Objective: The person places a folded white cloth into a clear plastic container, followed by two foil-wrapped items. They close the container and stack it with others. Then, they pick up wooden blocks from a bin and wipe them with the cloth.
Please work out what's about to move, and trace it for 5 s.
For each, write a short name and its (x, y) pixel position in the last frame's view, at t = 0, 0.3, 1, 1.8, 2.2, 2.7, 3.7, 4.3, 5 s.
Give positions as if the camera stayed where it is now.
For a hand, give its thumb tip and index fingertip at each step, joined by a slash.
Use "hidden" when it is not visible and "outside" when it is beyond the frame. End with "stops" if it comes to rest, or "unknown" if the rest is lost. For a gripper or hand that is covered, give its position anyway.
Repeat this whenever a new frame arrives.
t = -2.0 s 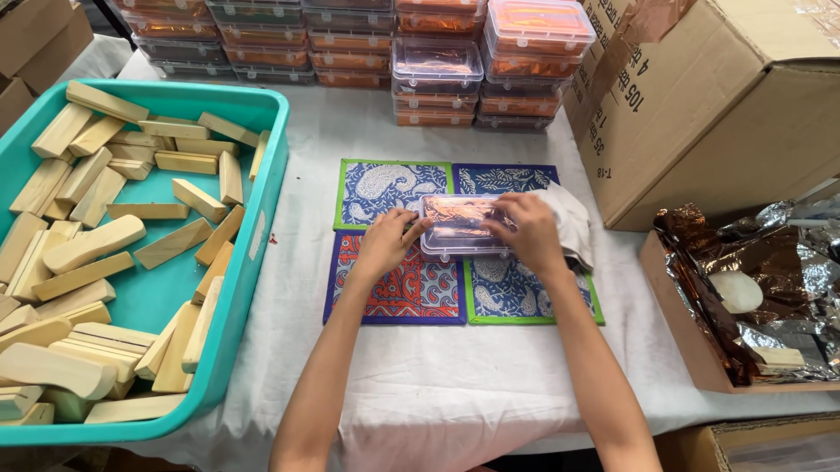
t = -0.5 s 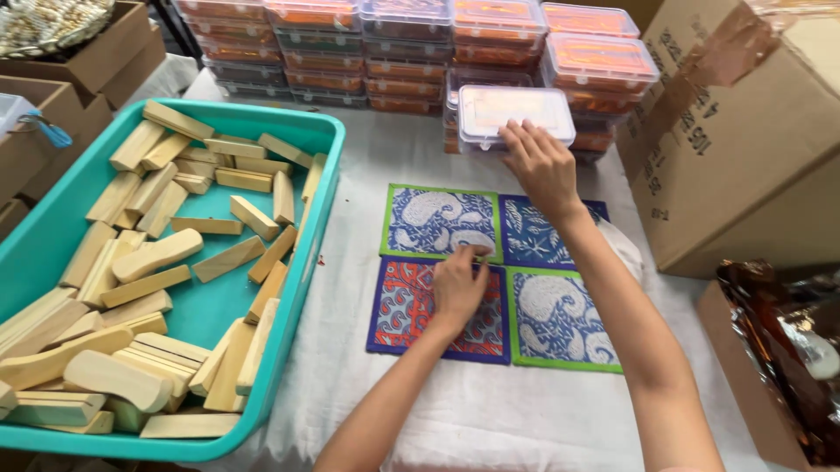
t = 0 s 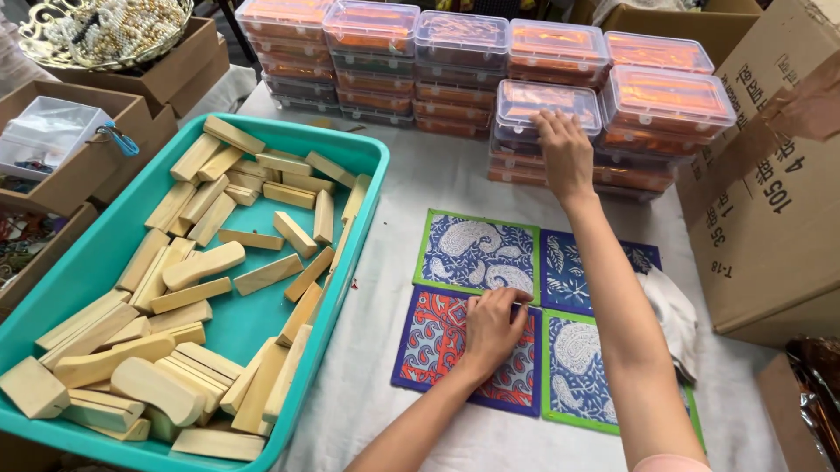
white cloth: (671, 319) (671, 319) (671, 319) (655, 306) (614, 307) (555, 340) (616, 353) (588, 345) (584, 341)
left hand: (526, 305)/(526, 298) (524, 304)/(523, 300) (527, 307)/(529, 303) (530, 314)/(532, 306) (553, 319)/(543, 294) (530, 304)/(506, 269) (613, 366)/(611, 331) (234, 240)/(204, 222) (281, 285)/(246, 282)
right hand: (540, 138)/(535, 114) (542, 128)/(535, 108) (531, 225)/(528, 184) (649, 317)/(659, 300) (649, 292)/(633, 281) (598, 306)/(618, 280) (665, 311)/(590, 292) (657, 310)/(584, 292) (649, 306)/(579, 289)

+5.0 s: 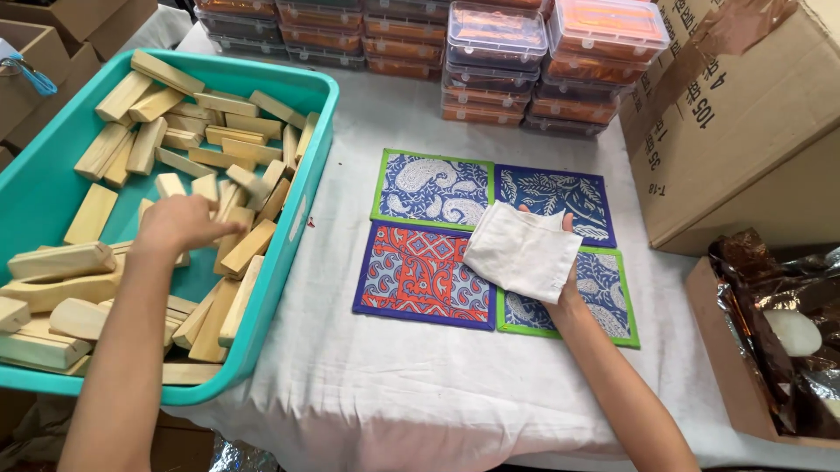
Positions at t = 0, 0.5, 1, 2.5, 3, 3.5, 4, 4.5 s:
white cloth: (521, 252) (518, 252) (519, 253) (542, 241) (556, 261) (548, 247) (518, 263) (538, 257)
grooved wooden block: hidden hidden hidden (374, 143) (537, 253) (562, 248) (516, 206) (520, 245)
pale wooden block: hidden hidden hidden (373, 118) (530, 231) (470, 213) stops
left hand: (232, 223)/(194, 223) (163, 209)/(130, 197) (215, 183)/(197, 162) (348, 154)/(345, 125) (526, 253)/(513, 229) (504, 245)/(486, 211) (527, 269)/(517, 214) (511, 239)/(513, 225)
right hand: (575, 216)/(518, 209) (571, 216)/(516, 210) (568, 215)/(516, 209) (586, 217)/(532, 204) (578, 217)/(547, 208) (591, 213)/(561, 208) (535, 221)/(511, 220) (541, 218)/(528, 230)

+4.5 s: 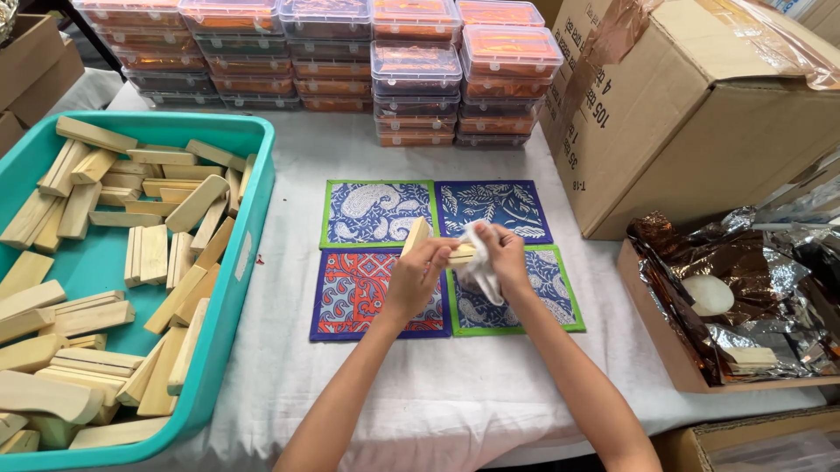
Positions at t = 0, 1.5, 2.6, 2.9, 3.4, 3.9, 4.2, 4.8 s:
grooved wooden block: (461, 253) (458, 241) (456, 239) (450, 236) (453, 239) stops
left hand: (449, 249)/(450, 236) (458, 257)/(426, 214) (450, 246)/(440, 221) (454, 249)/(443, 227) (454, 251)/(439, 236) stops
right hand: (477, 225)/(468, 238) (479, 230)/(468, 238) (476, 224)/(468, 233) (489, 225)/(484, 222) (542, 406)/(550, 350) (557, 398)/(553, 356) (561, 394)/(557, 355) (556, 385)/(562, 353)

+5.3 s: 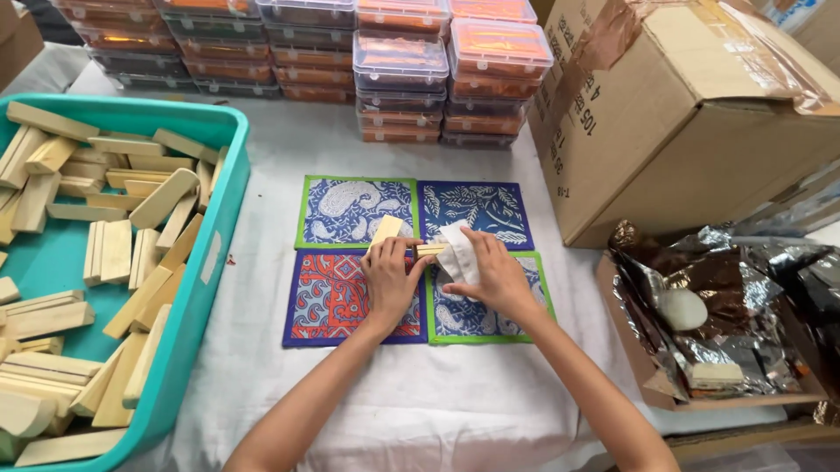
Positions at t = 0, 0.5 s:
right hand: (443, 292)/(465, 231) (454, 276)/(458, 238)

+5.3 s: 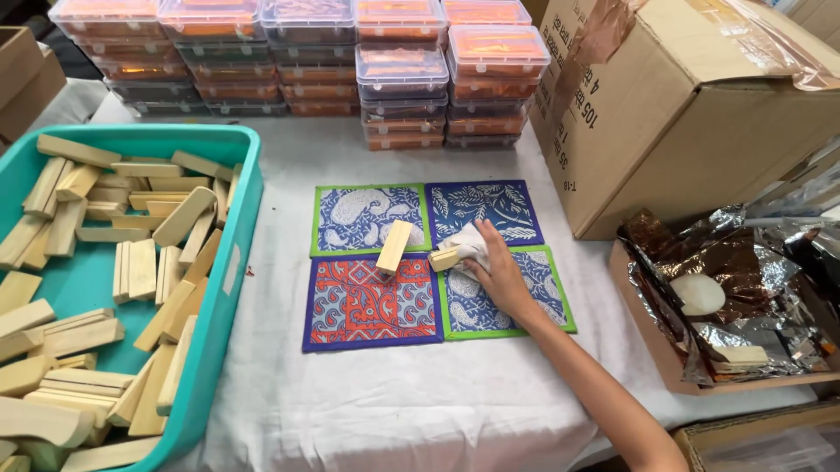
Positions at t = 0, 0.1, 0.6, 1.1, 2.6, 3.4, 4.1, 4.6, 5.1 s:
white cloth: (469, 245) (470, 247) (471, 188) (444, 234) (473, 256) (469, 251) (466, 255) (450, 257) (461, 255)
grooved wooden block: (445, 258) (448, 257) (449, 235) hidden (452, 263) (470, 289) (470, 290) (457, 275) (443, 258)
left hand: outside (361, 469)/(358, 466) (456, 266)/(445, 237) (438, 256)/(431, 249) (455, 275)/(443, 252) (473, 301)/(467, 258) (477, 308)/(455, 246) (454, 292)/(436, 239) (436, 257)/(428, 236)
right hand: (465, 262)/(473, 222) (476, 260)/(486, 217) (485, 217)/(485, 187) (460, 241)/(466, 215) (484, 232)/(469, 239) (497, 231)/(473, 220) (479, 237)/(469, 221) (448, 253)/(448, 231) (459, 240)/(452, 244)

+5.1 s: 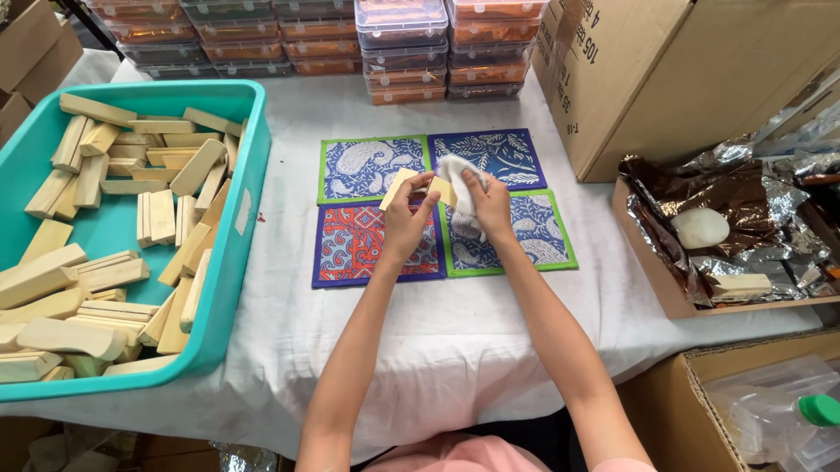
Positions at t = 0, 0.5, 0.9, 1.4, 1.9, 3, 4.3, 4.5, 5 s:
white cloth: (461, 190) (478, 176) (456, 186) (448, 191) (472, 176) (444, 193) (452, 167) (444, 192) (500, 171)
grooved wooden block: (442, 191) (474, 209) (453, 188) (426, 162) (456, 199) (420, 181) (440, 160) (443, 171) (449, 199)
pale wooden block: (396, 187) (396, 187) (396, 187) (396, 187) (396, 187) (396, 187) (405, 184) (403, 189) (424, 166)
left hand: (434, 188)/(427, 170) (471, 222)/(468, 198) (456, 211)/(418, 163) (441, 201)/(405, 156) (432, 188)/(439, 177) (441, 192)/(417, 162) (436, 211)/(401, 165) (414, 211)/(390, 176) (416, 182)/(408, 170)
right hand: (457, 174)/(452, 181) (489, 163)/(467, 167) (464, 175)/(453, 167) (452, 179)/(444, 179) (469, 171)/(466, 176) (447, 183)/(439, 191) (449, 187)/(457, 165) (453, 192)/(452, 175) (510, 163)/(488, 146)

